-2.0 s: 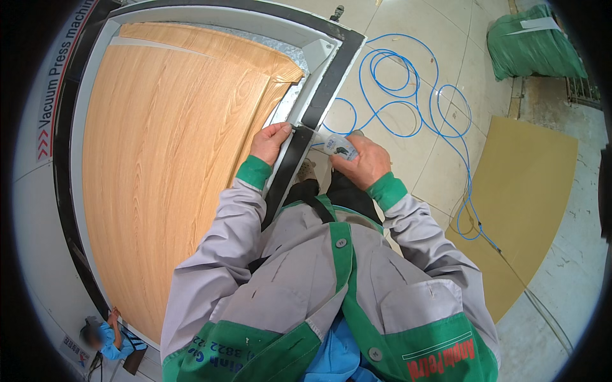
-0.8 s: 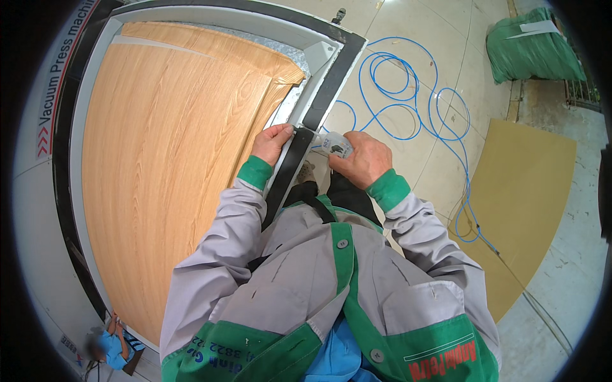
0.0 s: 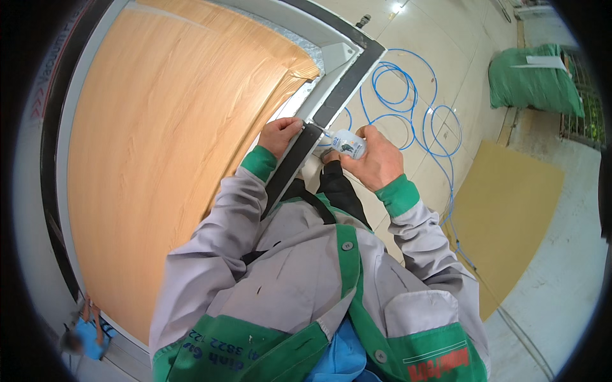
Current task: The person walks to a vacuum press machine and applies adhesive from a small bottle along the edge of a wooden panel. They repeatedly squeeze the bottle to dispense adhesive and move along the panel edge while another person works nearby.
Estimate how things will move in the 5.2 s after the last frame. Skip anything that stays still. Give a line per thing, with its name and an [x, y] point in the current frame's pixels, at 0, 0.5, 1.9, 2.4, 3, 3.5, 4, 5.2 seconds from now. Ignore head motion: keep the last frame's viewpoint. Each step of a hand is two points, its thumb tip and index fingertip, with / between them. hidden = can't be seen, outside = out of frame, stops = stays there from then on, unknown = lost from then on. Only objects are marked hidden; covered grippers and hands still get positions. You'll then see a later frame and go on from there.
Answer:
small white glue bottle: [348, 144] [349, 138] [362, 140] [375, 162] [378, 164] [409, 164] [423, 200] [375, 356]
small dark rubber piece: [304, 122] [308, 124] [299, 122] hidden hidden [333, 95] hidden [424, 294]
left hand: [299, 122]/[302, 122] [304, 123]/[307, 124] [292, 120]/[295, 119] [349, 113]/[361, 116] [376, 97]/[380, 102] [326, 94]/[335, 92] [337, 109]/[348, 115] [426, 294]/[424, 292]
right hand: [346, 156]/[362, 141] [347, 148]/[361, 132] [356, 149]/[365, 139] [400, 159]/[359, 160] [393, 174]/[370, 158] [398, 175]/[410, 158] [404, 204]/[425, 193] [376, 355]/[373, 356]

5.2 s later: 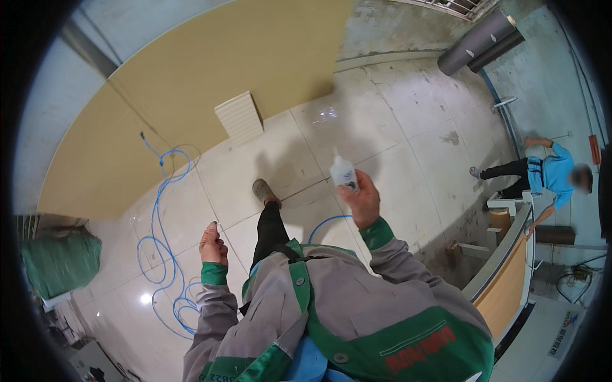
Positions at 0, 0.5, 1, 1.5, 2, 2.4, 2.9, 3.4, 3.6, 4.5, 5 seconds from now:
small white glue bottle: [343, 174] [409, 55] outside outside [376, 4] [279, 38] [208, 226] [223, 353] [249, 380] outside outside
small dark rubber piece: [216, 224] [234, 116] [279, 84] [319, 60] [341, 81] [330, 159] [330, 299] [337, 360] [341, 376] outside outside
left hand: [212, 226]/[215, 226] [230, 115]/[231, 119] [263, 78]/[265, 82] [317, 59]/[319, 63] [344, 79]/[333, 79] [335, 163]/[315, 164] [335, 304]/[321, 309] [340, 362]/[336, 364] [342, 378]/[339, 378] outside outside
right hand: [340, 188]/[346, 171] [403, 55]/[410, 56] outside outside [376, 6]/[373, 3] [289, 41]/[270, 38] [220, 222]/[204, 226] [233, 349]/[222, 353] [256, 377]/[247, 378] outside outside

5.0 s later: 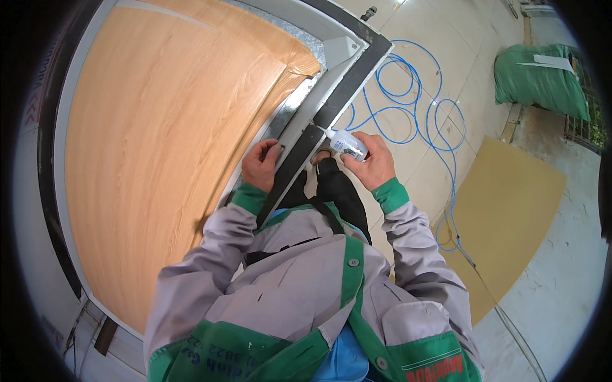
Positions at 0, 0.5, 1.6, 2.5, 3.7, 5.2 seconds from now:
small dark rubber piece: [282, 147] [308, 123] [313, 126] [314, 128] hidden [315, 128]
left hand: [277, 146]/[276, 142] [302, 121]/[303, 122] [308, 124]/[308, 125] [310, 125]/[310, 127] unknown

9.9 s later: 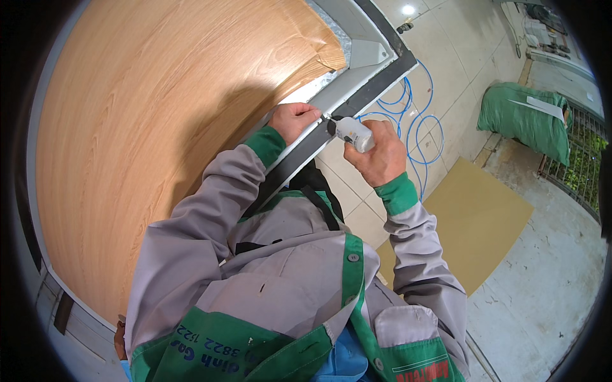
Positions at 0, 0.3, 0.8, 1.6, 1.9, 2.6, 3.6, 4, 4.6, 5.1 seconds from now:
small white glue bottle: [355, 134] [359, 138] [359, 143] [401, 194] [401, 195] [371, 151] [357, 139] [376, 141] [390, 93] [391, 92]
left hand: [319, 114]/[318, 116] [319, 114]/[317, 116] [319, 114]/[317, 115] [308, 110]/[308, 113] [307, 110]/[306, 111] [314, 112]/[314, 116] [319, 108]/[318, 112] [321, 112]/[319, 114] [319, 112]/[315, 113] [317, 110]/[312, 110]
right hand: [352, 145]/[365, 128] [356, 149]/[369, 132] [357, 154]/[369, 135] [393, 197]/[404, 202] [394, 198]/[399, 200] [356, 162]/[373, 140] [348, 154]/[362, 131] [362, 150]/[373, 137] [370, 100]/[388, 87] [369, 97]/[379, 80]

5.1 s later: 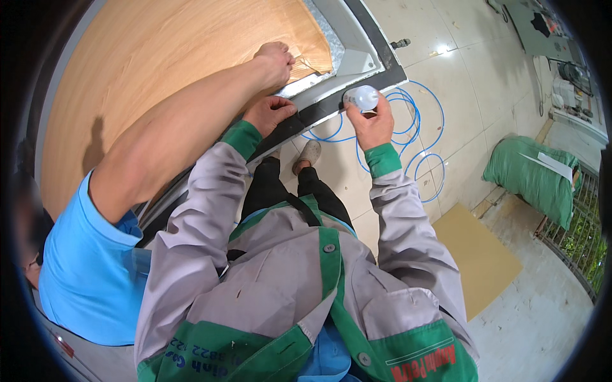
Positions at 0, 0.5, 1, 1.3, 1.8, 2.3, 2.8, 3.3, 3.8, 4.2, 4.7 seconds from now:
small white glue bottle: [361, 98] [414, 81] [402, 73] stops
small dark rubber piece: [297, 112] hidden hidden hidden [314, 123] [311, 117] [304, 114] [307, 114] [306, 113] [306, 114] [310, 117]
left hand: [296, 109]/[294, 110] [292, 109]/[288, 109] [329, 29]/[333, 38] [331, 26]/[330, 35] [319, 99]/[313, 103] [300, 113]/[297, 110] [295, 118]/[297, 105] [299, 113]/[296, 109] [299, 116]/[297, 112] [299, 114]/[297, 108] [302, 115]/[297, 106]
right hand: [347, 105]/[363, 90] [400, 80]/[411, 79] [394, 94]/[411, 90] [318, 129]/[318, 128] [313, 118]/[317, 118] [310, 114]/[316, 117] [308, 120]/[309, 111] [312, 116]/[312, 109] [307, 118]/[313, 115] [309, 117]/[316, 115] [312, 118]/[316, 117]

